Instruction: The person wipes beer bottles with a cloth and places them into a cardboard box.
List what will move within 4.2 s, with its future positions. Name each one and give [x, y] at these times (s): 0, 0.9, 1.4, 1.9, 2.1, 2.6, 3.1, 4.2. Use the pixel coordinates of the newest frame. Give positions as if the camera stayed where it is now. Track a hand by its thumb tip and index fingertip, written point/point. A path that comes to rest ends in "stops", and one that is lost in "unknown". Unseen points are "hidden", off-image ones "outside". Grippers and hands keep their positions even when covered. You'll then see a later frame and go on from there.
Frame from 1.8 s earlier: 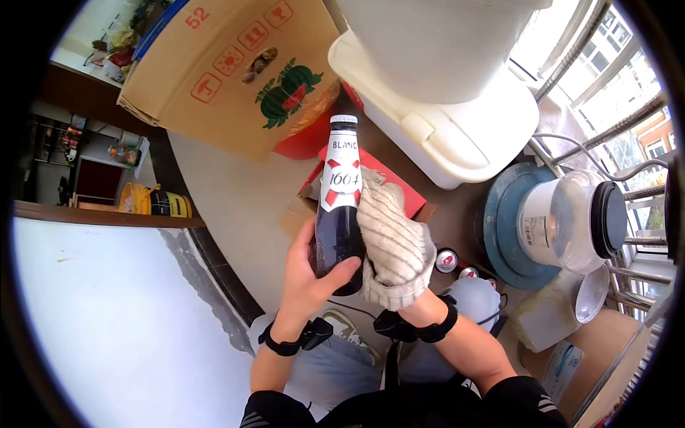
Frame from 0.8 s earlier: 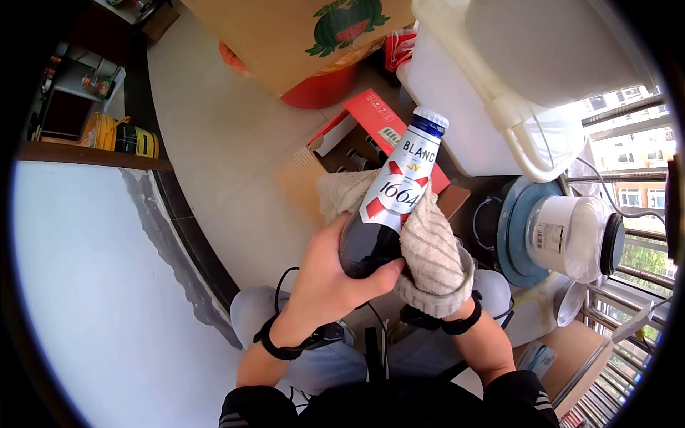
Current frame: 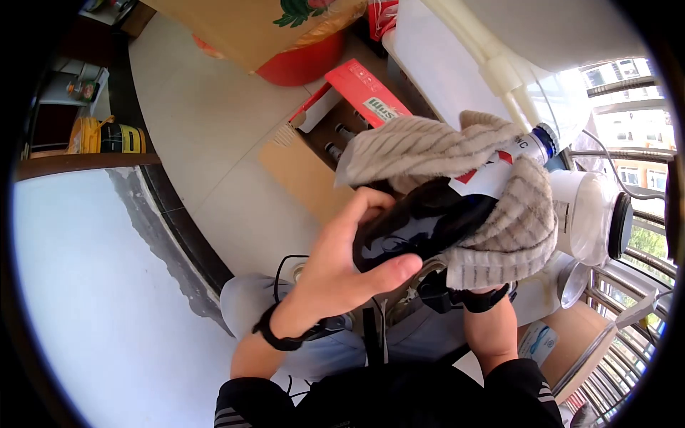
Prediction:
dark blue 1664 Blanc beer bottle: [449, 203] [355, 209] [322, 254] [293, 250] [275, 237] [270, 197] [278, 205] [280, 209]
beige striped cloth: [482, 198] [398, 237] [388, 255] [379, 253] [384, 246] [401, 222] [387, 216] [358, 225]
left hand: [408, 239]/[398, 208] [331, 156]/[358, 132] [297, 157]/[313, 156] [248, 161]/[261, 136] [219, 146]/[232, 139] [178, 160]/[222, 129] [265, 175]/[277, 172] [262, 178]/[279, 174]
right hand: [476, 195]/[504, 165] [374, 230]/[359, 198] [355, 267]/[338, 230] [346, 260]/[332, 220] [353, 248]/[342, 209] [351, 227]/[368, 179] [355, 206]/[344, 178] [320, 223]/[323, 176]

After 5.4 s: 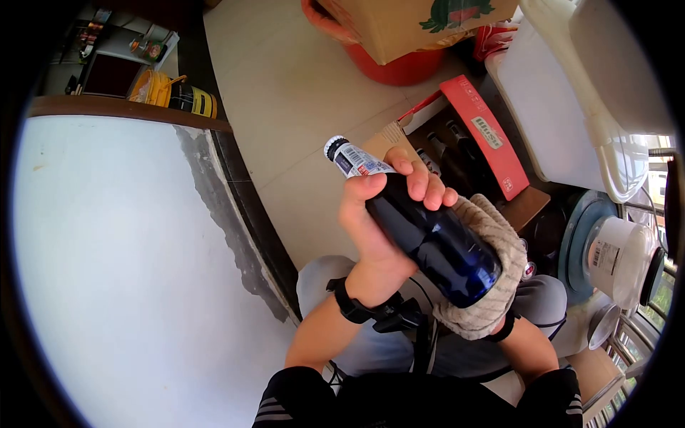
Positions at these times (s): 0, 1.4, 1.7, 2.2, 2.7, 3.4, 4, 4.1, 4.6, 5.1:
dark blue 1664 Blanc beer bottle: [417, 223] [444, 191] [428, 192] [449, 201] [490, 238] [530, 239] [537, 235] [541, 231] [541, 216] [534, 228]
beige striped cloth: [495, 267] [496, 260] [497, 248] [513, 243] [523, 241] [530, 247] [541, 251] [541, 246] [532, 250] [539, 251]
left hand: [366, 177]/[398, 170] [469, 189]/[463, 158] [454, 206]/[458, 180] [458, 252]/[480, 208] [470, 225]/[478, 198] [527, 268]/[527, 208] [521, 304]/[518, 256] [530, 300]/[524, 251] [522, 282]/[513, 229] [507, 289]/[498, 250]
right hand: [433, 261]/[448, 217] [461, 233]/[470, 210] [454, 241]/[477, 191] [476, 238]/[507, 195] [479, 285]/[504, 229] [511, 258]/[523, 204] [534, 258]/[537, 210] [490, 301]/[520, 222] [483, 303]/[526, 228] [494, 281]/[534, 217]

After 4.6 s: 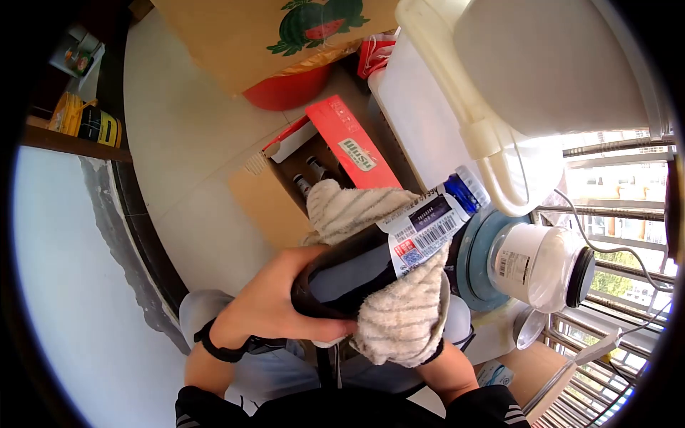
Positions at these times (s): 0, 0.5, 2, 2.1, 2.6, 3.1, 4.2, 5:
dark blue 1664 Blanc beer bottle: [385, 251] [377, 269] [372, 276] [379, 281] [415, 338] [443, 400] [399, 308] [380, 293]
beige striped cloth: [391, 284] [397, 284] [375, 301] [384, 301] [488, 277] [502, 359] [463, 366] [405, 335]
left hand: [356, 330]/[355, 267] [339, 336]/[341, 289] [328, 344]/[326, 292] [332, 349]/[338, 308] [358, 339]/[404, 344] [408, 370]/[425, 336] [395, 301]/[402, 279] [373, 295]/[379, 276]
right hand: [343, 339]/[375, 263] [352, 317]/[377, 252] [339, 337]/[335, 283] [340, 336]/[345, 294] [449, 307]/[472, 278] [452, 358]/[475, 340] [443, 382]/[457, 378] [412, 353]/[411, 343]

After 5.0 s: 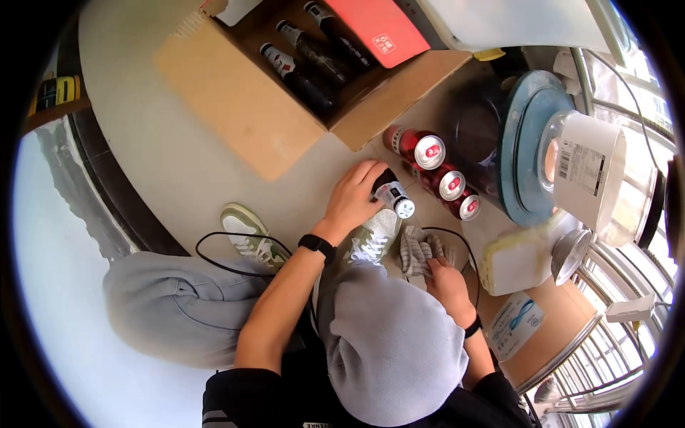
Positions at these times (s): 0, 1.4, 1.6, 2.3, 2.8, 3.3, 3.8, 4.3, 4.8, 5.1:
dark blue 1664 Blanc beer bottle: [389, 190] [380, 160] [391, 151] hidden hidden hidden [401, 111] stops
beige striped cloth: [422, 253] [414, 238] stops
left hand: [378, 195]/[386, 166] [376, 165]/[372, 137] [376, 156]/[372, 132] [378, 140]/[378, 129] [380, 138]/[382, 125] [387, 132]/[384, 117] [422, 153]/[400, 152] unknown
right hand: [431, 278]/[429, 263] [378, 171]/[390, 150] [381, 155]/[395, 137] [399, 120]/[410, 111] [404, 116]/[413, 107] [404, 123]/[425, 96] [486, 208]/[487, 197] [530, 237]/[522, 219] [538, 240]/[524, 217] [518, 234]/[502, 213]

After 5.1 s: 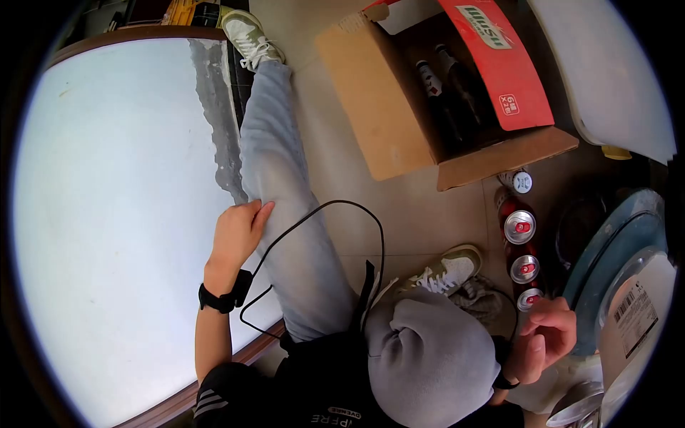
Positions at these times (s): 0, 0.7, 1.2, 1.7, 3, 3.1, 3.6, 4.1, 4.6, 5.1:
beige striped cloth: [478, 300] [478, 300] [478, 300] [478, 300] [477, 308] [477, 305] [473, 307] [455, 278] [485, 268] [479, 264]
dark blue 1664 Blanc beer bottle: [441, 102] [441, 102] [441, 102] [446, 114] [443, 111] [445, 114] [462, 131] [404, 162] [394, 266] [422, 222]
left hand: [270, 206]/[253, 222] [204, 276]/[183, 281] [421, 75]/[430, 75] [425, 90]/[441, 86] [410, 68]/[438, 55] [413, 81]/[430, 68] [431, 115]/[449, 108] [287, 179]/[321, 127] [332, 302]/[350, 274] [386, 227]/[399, 219]
right hand: [533, 345]/[537, 317] [524, 375]/[534, 343] [480, 345]/[490, 331] [478, 329]/[480, 326] [471, 338]/[478, 343] [471, 334]/[477, 341] [467, 336]/[473, 343] [455, 307]/[469, 308] [472, 286]/[481, 288] [470, 284]/[475, 282]

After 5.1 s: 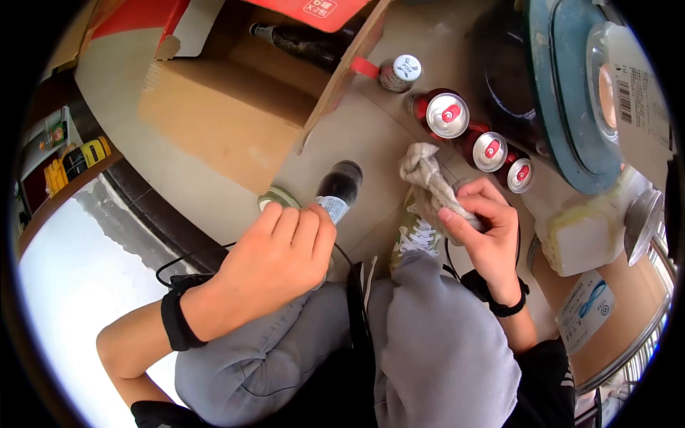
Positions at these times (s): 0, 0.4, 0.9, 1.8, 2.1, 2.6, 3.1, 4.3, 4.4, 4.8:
beige striped cloth: [437, 187] [402, 184] [367, 177] [385, 200] [383, 205] [378, 185] [393, 200] [358, 181] [357, 181] [365, 174]
dark blue 1664 Blanc beer bottle: [336, 198] [334, 189] [337, 188] [353, 209] stops
left hand: [304, 232]/[309, 215] [309, 220]/[314, 208] [323, 219]/[325, 210] [348, 194]/[340, 145] [344, 195]/[351, 168] [357, 246]/[351, 254] [313, 207]/[316, 181] [332, 225]/[334, 212] [337, 227]/[336, 207] [349, 218]/[361, 183]
right hand: [443, 217]/[447, 208] [407, 214]/[416, 206] [375, 208]/[380, 189] [398, 256]/[385, 229] [389, 242]/[387, 218] [401, 225]/[403, 193] [426, 217]/[446, 214] [388, 214]/[379, 198] [377, 213]/[367, 190] [378, 207]/[378, 186]

